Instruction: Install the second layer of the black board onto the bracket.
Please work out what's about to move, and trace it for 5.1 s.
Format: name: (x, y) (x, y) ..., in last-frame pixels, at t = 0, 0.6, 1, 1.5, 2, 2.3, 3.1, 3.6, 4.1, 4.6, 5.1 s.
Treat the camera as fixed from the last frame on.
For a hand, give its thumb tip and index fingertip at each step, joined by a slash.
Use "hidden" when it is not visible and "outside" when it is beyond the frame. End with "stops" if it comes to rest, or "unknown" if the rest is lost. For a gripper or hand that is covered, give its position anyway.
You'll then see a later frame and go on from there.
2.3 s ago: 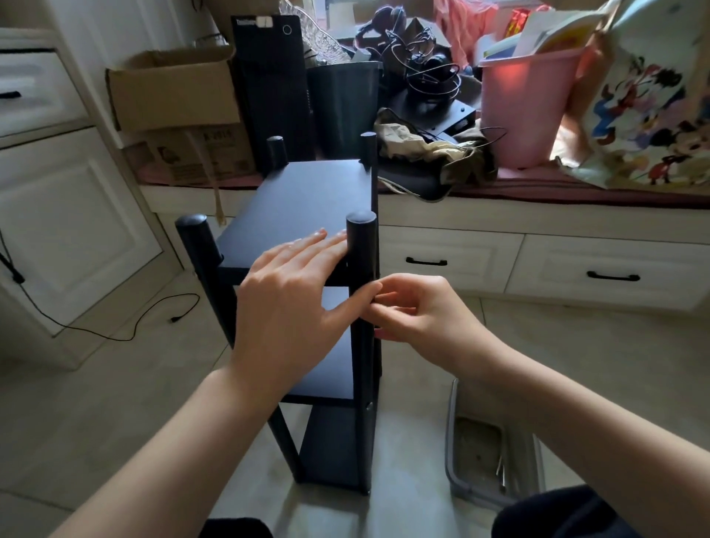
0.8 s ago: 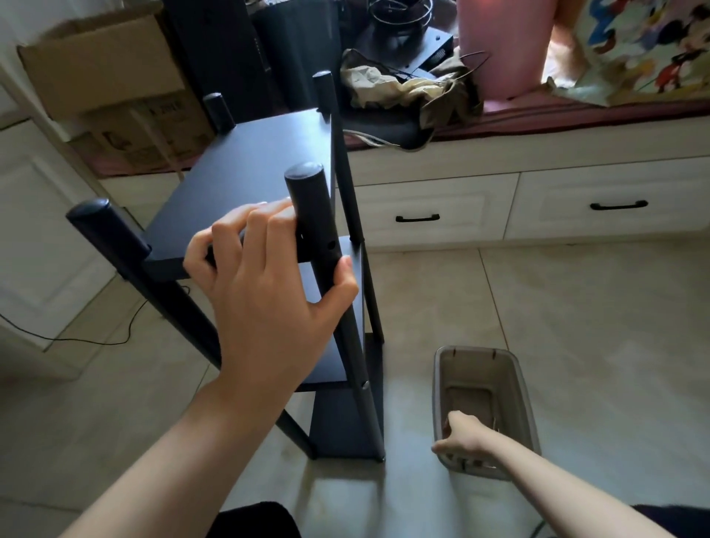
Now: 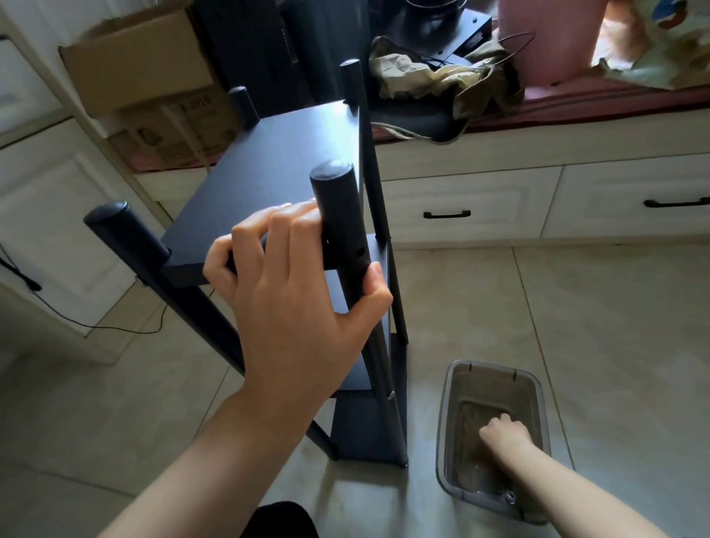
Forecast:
black three-tier shelf rack: (316, 300) (323, 286) (316, 299) (300, 320) (292, 325) (291, 318) (289, 320) (279, 324) stops
silver screw: hidden hidden hidden (419, 368) (370, 271) (372, 264) (373, 259) (365, 257) stops
left hand: (362, 255)/(328, 233) (361, 256)/(325, 238) (366, 256)/(331, 231) (355, 262)/(313, 210) (347, 287)/(348, 306) (334, 265)/(352, 257) (324, 267)/(346, 241) (323, 266)/(344, 244) (325, 260)/(342, 240) (334, 260)/(340, 243) (337, 259)/(341, 239)
right hand: (494, 440)/(489, 434) (494, 440)/(490, 439) (478, 399)/(474, 392) (435, 358)/(443, 355) (394, 291)/(404, 286) (387, 283)/(400, 278) (379, 282)/(397, 274) (363, 272)/(377, 265) (358, 271)/(371, 264) (354, 268)/(374, 265) (338, 262)/(366, 255)

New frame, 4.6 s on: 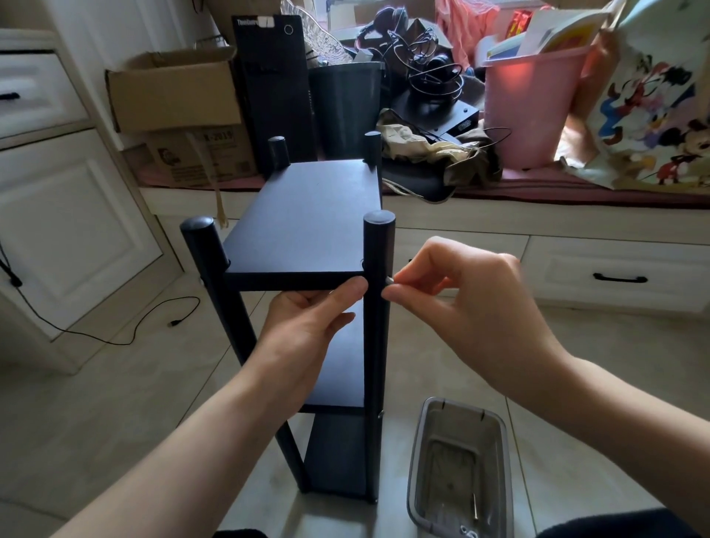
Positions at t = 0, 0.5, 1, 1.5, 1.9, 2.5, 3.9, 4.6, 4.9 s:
black three-tier shelf rack: (318, 327) (319, 326) (317, 326) (317, 325) (316, 326) (314, 326) (320, 325) (334, 326) (342, 325)
left hand: (372, 282)/(369, 271) (375, 281)/(370, 269) (366, 279)/(371, 274) (362, 283)/(368, 276) (366, 283)/(369, 281) (361, 283)/(370, 285) (383, 273)/(353, 242) (382, 271)/(354, 243) (381, 266)/(354, 243)
right hand: (383, 291)/(400, 289) (372, 284)/(395, 282) (394, 289)/(394, 282) (390, 280)/(389, 288) (386, 277)/(396, 284) (387, 278)/(388, 274) (366, 241)/(351, 246) (426, 332)/(416, 338) (433, 387)/(435, 397)

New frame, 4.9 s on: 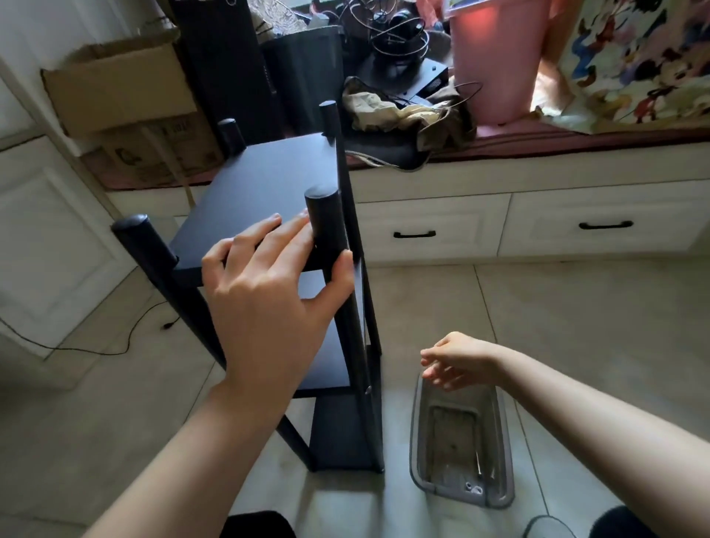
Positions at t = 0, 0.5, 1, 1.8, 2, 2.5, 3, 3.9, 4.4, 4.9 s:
black three-tier shelf rack: (305, 311) (330, 289) (335, 284) (333, 282) (331, 287) (313, 303) (273, 311) (179, 371) (229, 396) (235, 405)
silver screw: hidden hidden hidden hidden hidden hidden hidden (84, 435) (158, 506) (160, 535)
left hand: (336, 244)/(308, 223) (345, 237)/(318, 224) (348, 235)/(318, 227) (353, 234)/(322, 225) (354, 234)/(325, 221) (362, 237)/(332, 217) (306, 220)/(289, 208) (73, 445)/(71, 431) (152, 514)/(159, 500) (159, 536)/(159, 528)
right hand: (422, 357)/(425, 367) (465, 461)/(457, 449) (467, 456)/(458, 455) (465, 449)/(453, 438) (456, 425)/(451, 420) (422, 289)/(412, 298) (328, 269)/(326, 284) (181, 377)/(191, 381) (217, 429)/(228, 431) (221, 455)/(235, 456)

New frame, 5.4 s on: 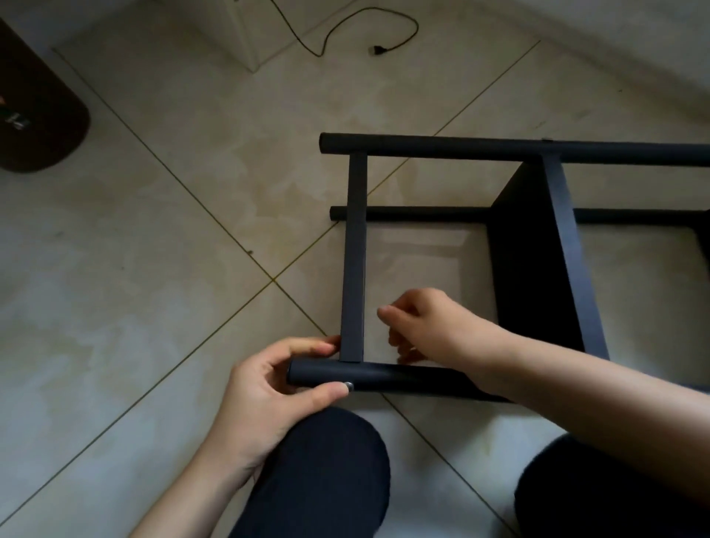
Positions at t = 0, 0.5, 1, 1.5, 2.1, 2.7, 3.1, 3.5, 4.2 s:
black three-tier shelf rack: (538, 261) (532, 269) (529, 267) (524, 264) stops
left hand: (340, 399)/(334, 354) (345, 397)/(351, 309) (347, 388)/(358, 324) (345, 394)/(365, 331) (349, 393)/(364, 341) (350, 394)/(365, 342) (348, 392)/(364, 338) (349, 391)/(365, 332) (350, 389)/(358, 302)
right hand: (376, 302)/(381, 325) (355, 336)/(364, 357) (353, 360)/(355, 368) (353, 354)/(354, 363) (351, 362)/(343, 364) (351, 366)/(347, 370) (349, 364)/(342, 373) (348, 366)/(344, 373) (348, 360)/(351, 373)

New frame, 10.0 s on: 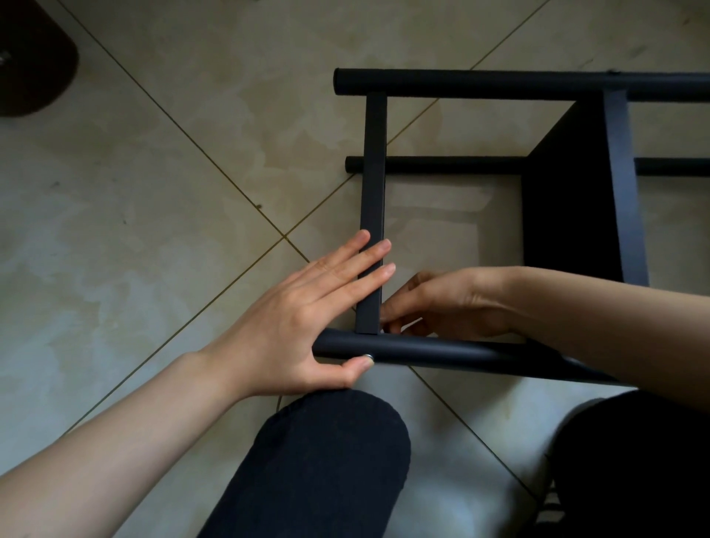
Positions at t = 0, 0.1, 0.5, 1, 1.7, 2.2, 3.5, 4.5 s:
black three-tier shelf rack: (579, 215) (579, 216) (580, 215) (580, 215) (582, 218) (599, 218) hidden hidden
left hand: (372, 352)/(385, 260) (373, 349)/(384, 259) (372, 350)/(383, 260) (373, 351)/(384, 261) (370, 354)/(387, 263) (377, 346)/(375, 302) unknown
right hand: (369, 327)/(371, 335) (374, 326)/(374, 335) (371, 323)/(364, 332) (371, 324)/(362, 332) (373, 316)/(375, 335) (444, 347)/(420, 331) unknown

